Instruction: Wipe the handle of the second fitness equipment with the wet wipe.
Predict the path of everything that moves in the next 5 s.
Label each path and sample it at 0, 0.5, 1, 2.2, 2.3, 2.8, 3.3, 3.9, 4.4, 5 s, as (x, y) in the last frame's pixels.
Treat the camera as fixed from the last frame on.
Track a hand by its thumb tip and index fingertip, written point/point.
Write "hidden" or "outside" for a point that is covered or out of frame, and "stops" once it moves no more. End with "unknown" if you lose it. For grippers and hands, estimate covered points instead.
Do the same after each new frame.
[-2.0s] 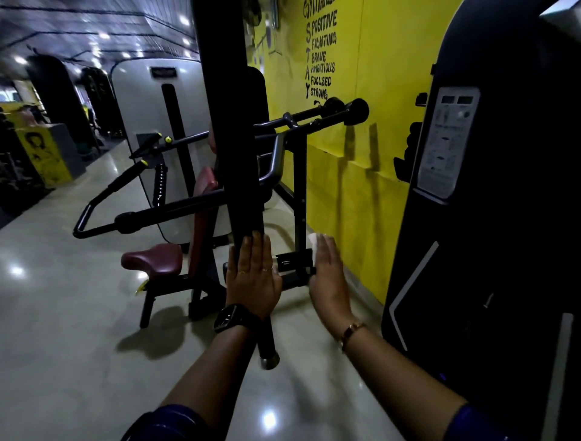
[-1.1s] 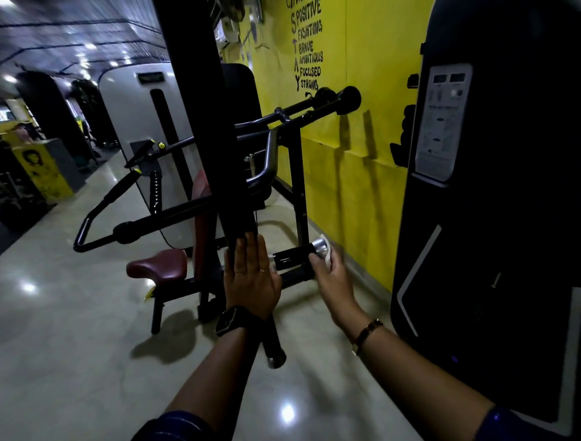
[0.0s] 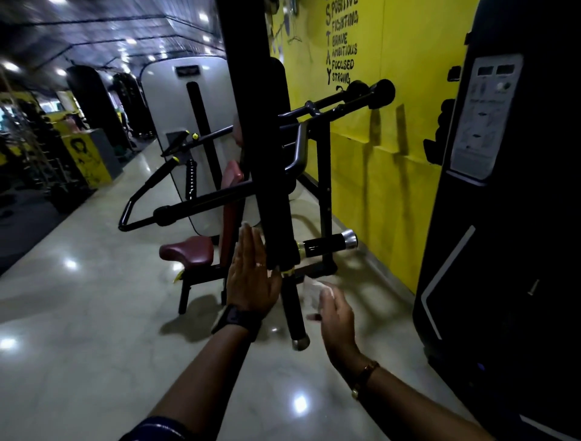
white wet wipe: (315, 293) (279, 271) (273, 278) (284, 325) (285, 334) (284, 336) (305, 312) (305, 308) (308, 309) (283, 293)
left hand: (277, 262)/(253, 223) (275, 272)/(263, 226) (292, 266)/(258, 226) (294, 271)/(258, 228) (293, 270)/(257, 228) (289, 265)/(257, 228) (277, 260)/(257, 229) stops
right hand: (326, 287)/(314, 284) (303, 292)/(282, 270) (285, 311)/(269, 304) (299, 336)/(288, 326) (301, 347)/(289, 339) (305, 354)/(288, 344) (313, 332)/(304, 313) (302, 326)/(300, 307) (313, 305)/(306, 298) (295, 306)/(282, 299)

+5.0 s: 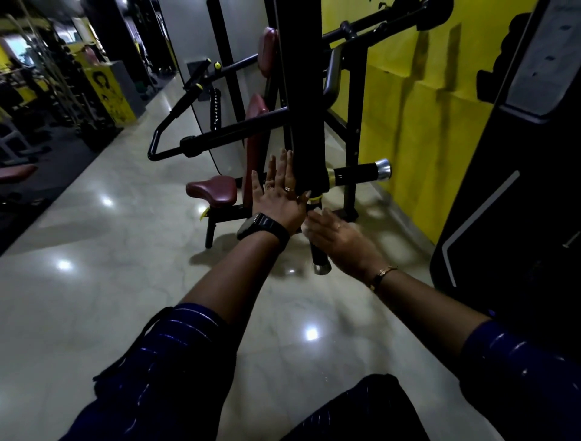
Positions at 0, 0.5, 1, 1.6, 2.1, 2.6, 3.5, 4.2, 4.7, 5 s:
white wet wipe: (309, 218) (308, 236) (308, 251) (310, 251) (333, 278) (331, 274) (328, 278) (331, 265) (333, 256) (321, 262)
right hand: (319, 231)/(307, 224) (319, 246)/(305, 236) (316, 264)/(316, 264) (314, 269)/(308, 268) (334, 268)/(324, 270) (350, 255)/(326, 262) (353, 255)/(323, 265) (332, 246)/(335, 263) (298, 255)/(329, 253) (319, 267)/(329, 252)

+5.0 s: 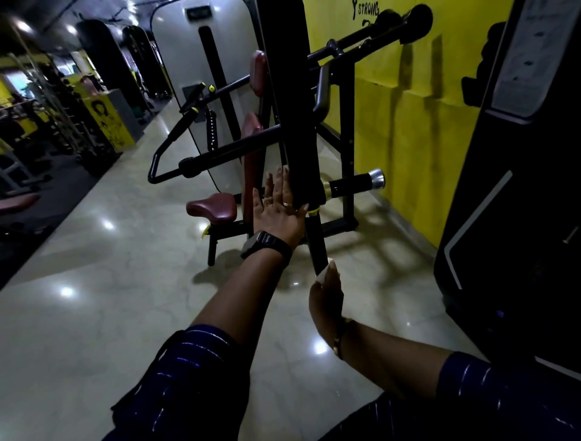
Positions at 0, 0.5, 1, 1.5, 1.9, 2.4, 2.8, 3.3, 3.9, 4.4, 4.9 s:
white wet wipe: (323, 274) (329, 269) (329, 249) (329, 244) (330, 240) (308, 214) (320, 241) (312, 257) (310, 278) (307, 273) (318, 273)
right hand: (321, 278)/(331, 263) (320, 281)/(322, 268) (330, 248)/(320, 248) (324, 242)/(326, 233) (334, 234)/(326, 231) (320, 230)/(307, 216) (338, 251)/(316, 243) (326, 266)/(313, 264) (327, 286)/(319, 284) (324, 285)/(311, 278) (318, 285)/(311, 279)

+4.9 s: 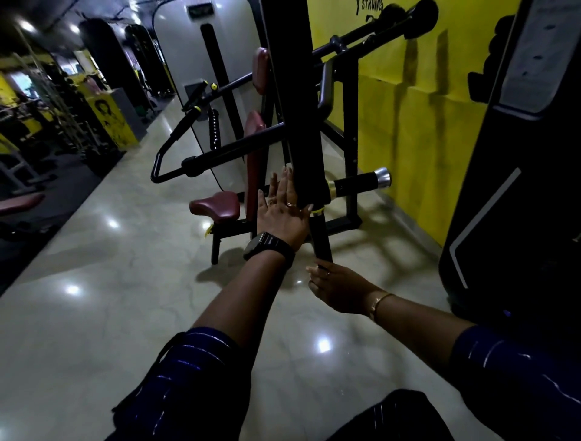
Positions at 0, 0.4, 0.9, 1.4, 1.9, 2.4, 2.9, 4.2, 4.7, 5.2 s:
white wet wipe: (322, 274) (332, 274) (320, 284) (326, 287) (331, 288) (331, 226) (316, 223) (273, 189) (297, 184) (304, 185)
left hand: (308, 202)/(285, 169) (308, 200)/(287, 169) (308, 201)/(286, 170) (308, 202)/(286, 169) (309, 203)/(286, 174) (306, 201)/(285, 171) (297, 203)/(283, 170) (280, 175)/(284, 182) (313, 173)/(309, 177) (325, 172)/(325, 183)
right hand: (322, 286)/(315, 279) (354, 285)/(336, 269) (342, 264)/(316, 272) (350, 262)/(322, 277) (341, 270)/(326, 279) (330, 222)/(324, 221) (321, 223)/(320, 218) (279, 189)/(276, 185) (300, 185)/(303, 178) (302, 184)/(313, 182)

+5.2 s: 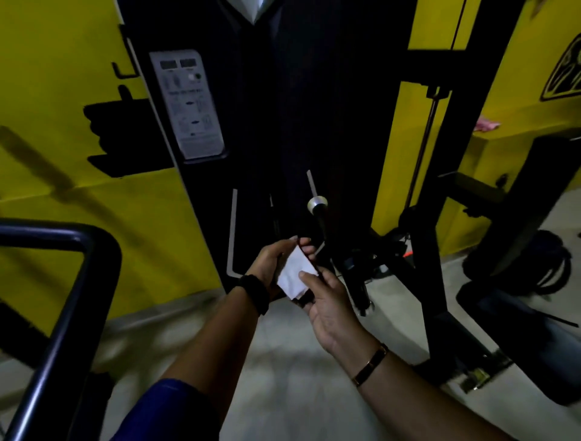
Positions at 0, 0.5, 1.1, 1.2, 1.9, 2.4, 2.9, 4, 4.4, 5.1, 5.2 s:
white wet wipe: (296, 273) (291, 255) (314, 282) (330, 288) (348, 284) (346, 293) (343, 279) (344, 276) (336, 271) (359, 308) (369, 316)
left hand: (298, 240)/(311, 245) (294, 187)/(309, 191) (345, 224)/(361, 203) (343, 224)/(362, 207) (337, 242)/(341, 206) (334, 272)/(333, 222) (332, 267)/(332, 220) (331, 279)/(322, 226) (328, 269)/(331, 227) (328, 265)/(332, 226) (331, 264)/(332, 226)
right hand: (301, 272)/(299, 260) (297, 260)/(295, 249) (318, 283)/(319, 279) (336, 293)/(337, 285) (363, 304)/(348, 289) (357, 305)/(348, 293) (351, 298)/(341, 287) (354, 296)/(345, 282) (347, 294)/(338, 282) (379, 323)/(363, 310) (393, 328)/(375, 314)

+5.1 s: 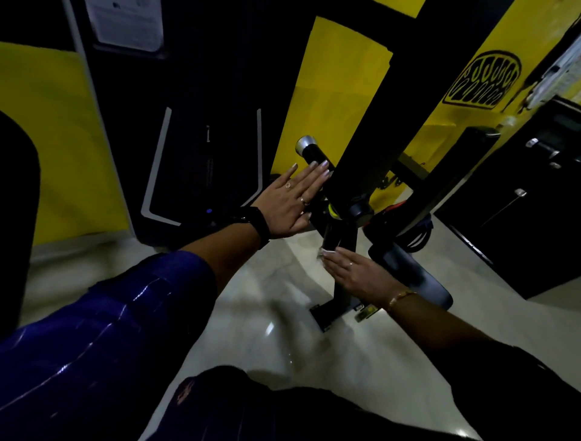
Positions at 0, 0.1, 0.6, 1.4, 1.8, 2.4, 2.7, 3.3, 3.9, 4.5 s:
white wet wipe: (323, 254) (332, 261) (327, 260) (321, 267) (318, 265) (325, 272) (294, 278) (318, 236) stops
right hand: (342, 267)/(327, 256) (353, 271)/(337, 260) (341, 248)/(321, 249) (322, 261)/(314, 252) (318, 267)/(310, 262) (330, 277)/(322, 256) (310, 278)/(296, 272) (327, 260)/(311, 244) (328, 257)/(324, 244) (332, 260)/(318, 243)

